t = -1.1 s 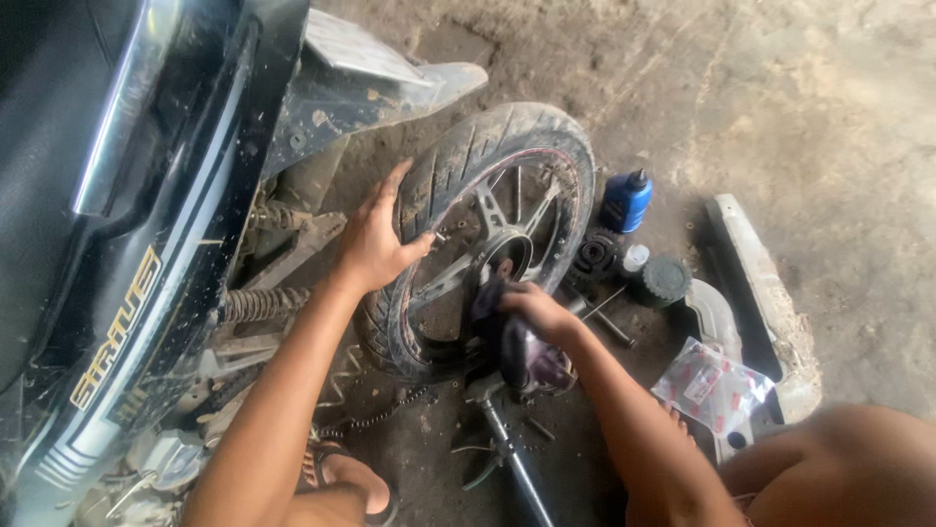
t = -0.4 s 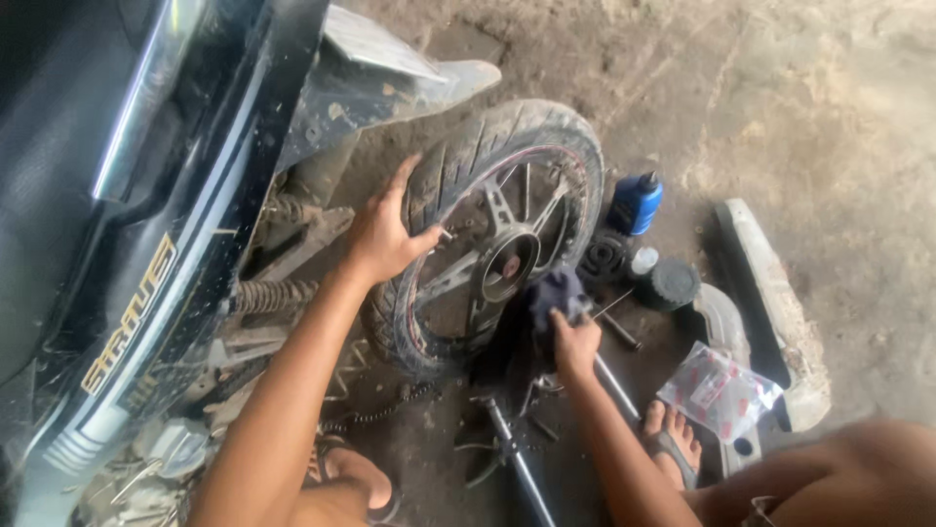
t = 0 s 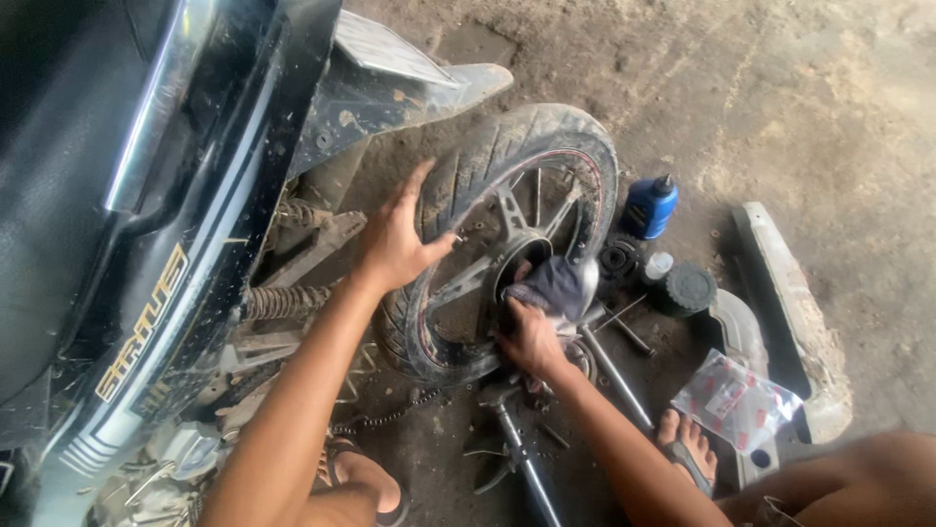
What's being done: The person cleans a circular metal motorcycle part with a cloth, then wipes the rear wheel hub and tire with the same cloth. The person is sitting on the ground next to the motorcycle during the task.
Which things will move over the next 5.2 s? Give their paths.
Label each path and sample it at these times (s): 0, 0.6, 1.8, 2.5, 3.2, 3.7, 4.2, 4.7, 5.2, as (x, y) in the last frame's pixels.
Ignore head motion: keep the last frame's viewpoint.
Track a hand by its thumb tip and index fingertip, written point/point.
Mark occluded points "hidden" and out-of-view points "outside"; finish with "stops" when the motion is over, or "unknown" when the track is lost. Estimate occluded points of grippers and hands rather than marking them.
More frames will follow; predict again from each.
purple-grey cleaning cloth: (553, 296) (515, 337) (547, 304) (569, 270) (521, 300) (532, 295) (538, 286) (637, 296) (587, 288)
right hand: (494, 339)/(507, 300) (489, 300)/(504, 285) (575, 288)/(581, 287) (521, 304)/(529, 271) (500, 274)/(514, 278) (567, 267)/(556, 275) (499, 335)/(508, 324) (617, 302)/(610, 312) (561, 290)/(561, 276)

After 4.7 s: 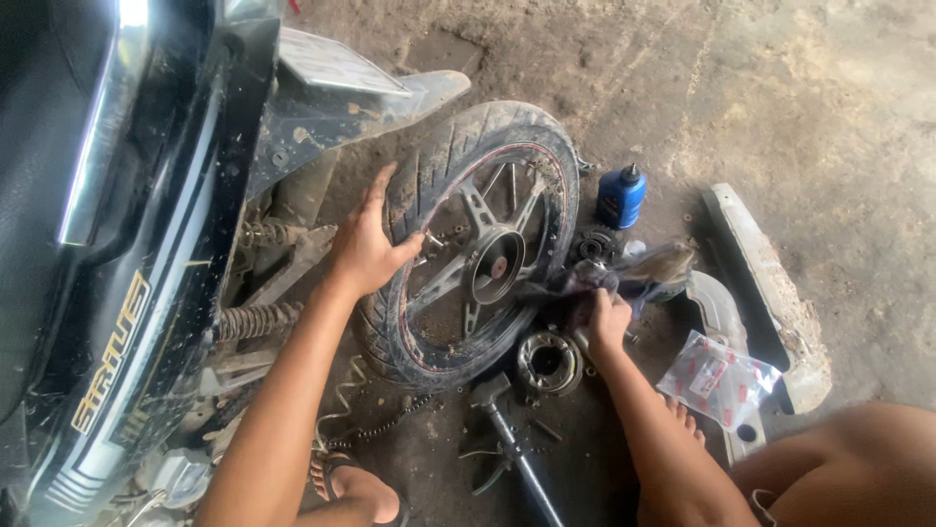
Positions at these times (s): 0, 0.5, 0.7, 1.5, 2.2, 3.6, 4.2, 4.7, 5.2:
purple-grey cleaning cloth: (614, 283) (563, 279) (563, 280) (536, 342) (565, 289) (566, 324) (554, 310) (642, 285) (761, 316)
left hand: (421, 240)/(393, 163) (422, 239)/(393, 162) (421, 237)/(392, 161) (426, 244)/(395, 164) (419, 239)/(390, 161) (425, 245)/(397, 168) (440, 244)/(409, 172) (447, 246)/(408, 174) (425, 238)/(394, 168)
right hand: (595, 290)/(590, 300) (538, 283)/(537, 269) (534, 284)/(533, 282) (526, 317)/(522, 306) (531, 294)/(524, 282) (534, 307)/(536, 302) (507, 306)/(507, 299) (639, 251)/(626, 252) (584, 341)/(596, 359)

